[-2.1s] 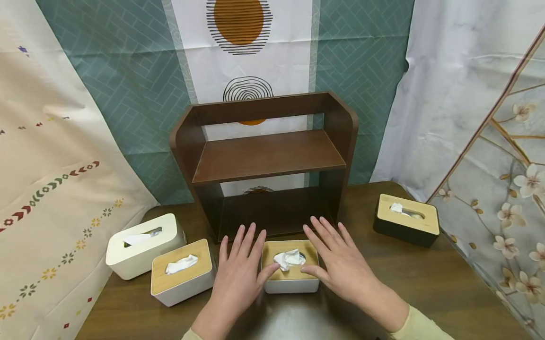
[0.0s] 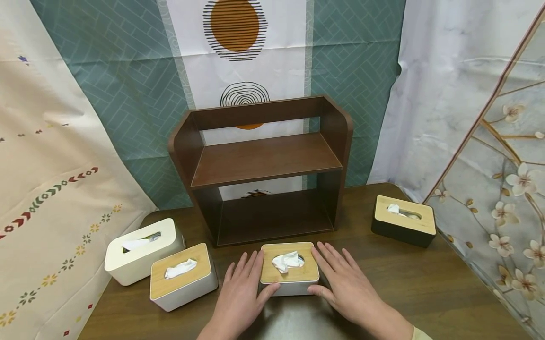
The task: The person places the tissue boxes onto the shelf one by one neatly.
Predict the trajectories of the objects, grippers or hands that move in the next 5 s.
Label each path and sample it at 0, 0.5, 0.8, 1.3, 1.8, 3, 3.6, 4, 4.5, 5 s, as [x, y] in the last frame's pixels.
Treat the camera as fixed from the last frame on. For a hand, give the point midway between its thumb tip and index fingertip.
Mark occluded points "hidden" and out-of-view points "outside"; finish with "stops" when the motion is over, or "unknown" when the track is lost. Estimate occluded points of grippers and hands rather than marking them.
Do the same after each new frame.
white tissue box with wooden lid: [290, 268] [290, 268] [289, 267] [293, 259] [297, 243] [301, 214] stops
left hand: [269, 268] [270, 268] [271, 269] [275, 260] [279, 244] [286, 217] [286, 210] stops
right hand: [307, 268] [307, 267] [307, 267] [309, 258] [312, 242] [315, 212] [313, 206] stops

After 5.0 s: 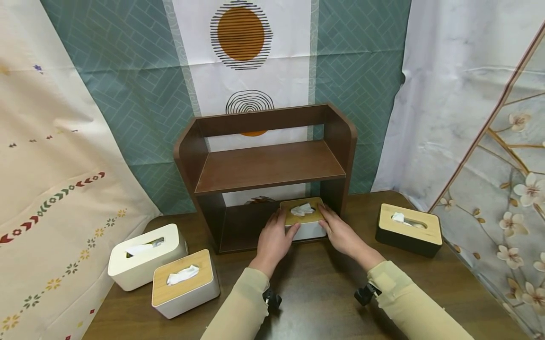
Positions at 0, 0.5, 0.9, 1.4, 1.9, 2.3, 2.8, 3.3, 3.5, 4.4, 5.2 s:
left hand: [290, 216] [289, 216] [281, 222] [265, 233] [234, 243] [204, 258] [177, 271] [168, 279] [166, 281] [165, 283] [178, 281]

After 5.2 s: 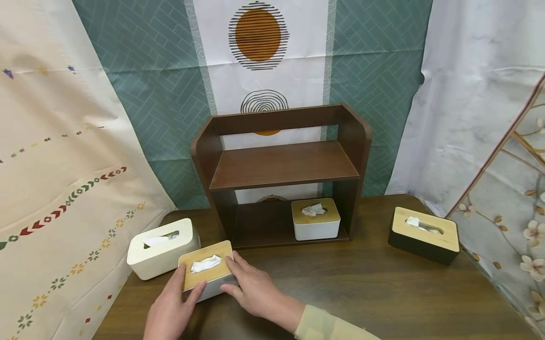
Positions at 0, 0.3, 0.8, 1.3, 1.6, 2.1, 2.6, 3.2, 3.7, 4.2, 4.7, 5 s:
white tissue box with wooden lid: [208, 271] [214, 268] [227, 262] [243, 253] [251, 246] [260, 233] [258, 227] stops
left hand: [191, 273] [198, 271] [212, 266] [228, 257] [237, 250] [246, 238] [246, 229] [249, 225] [247, 227] [244, 230] stops
right hand: [221, 273] [227, 271] [239, 267] [255, 259] [264, 251] [271, 238] [269, 230] [268, 229] [272, 235] stops

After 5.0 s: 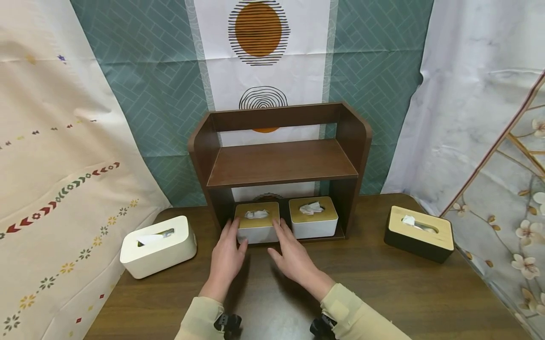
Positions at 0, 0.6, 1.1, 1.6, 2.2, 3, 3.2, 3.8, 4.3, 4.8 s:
left hand: [240, 230] [232, 237] [210, 244] [178, 252] [149, 255] [130, 251] [129, 250] [127, 252] [130, 255] [129, 261]
right hand: [269, 234] [260, 238] [238, 249] [215, 256] [200, 258] [186, 258] [183, 258] [177, 259] [178, 259] [179, 263]

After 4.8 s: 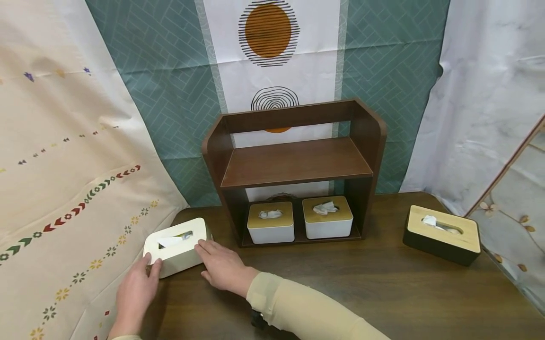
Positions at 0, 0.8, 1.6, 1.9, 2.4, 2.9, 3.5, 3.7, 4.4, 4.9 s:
cream tissue box: [177, 247] [179, 254] [181, 257] [182, 258] [186, 259] [199, 257] [221, 250] [227, 247] [250, 225] [265, 195]
left hand: [150, 258] [153, 264] [154, 266] [156, 268] [158, 269] [166, 269] [188, 261] [195, 258] [214, 239] [228, 209]
right hand: [196, 261] [199, 264] [201, 265] [203, 265] [210, 266] [224, 263] [249, 258] [256, 254] [281, 237] [298, 209]

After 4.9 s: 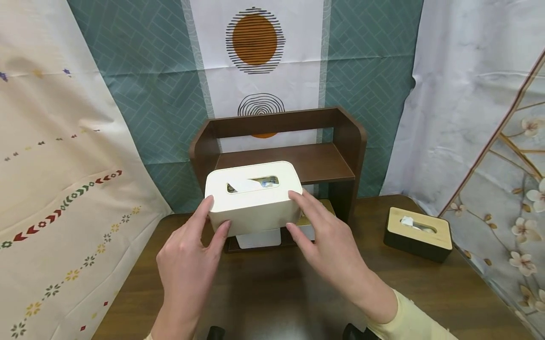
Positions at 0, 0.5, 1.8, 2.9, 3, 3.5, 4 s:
cream tissue box: [254, 197] [258, 171] [250, 159] stops
left hand: [217, 212] [224, 182] [222, 164] [221, 181] stops
right hand: [286, 211] [288, 180] [276, 161] [278, 173] [278, 174] [278, 173] [283, 177]

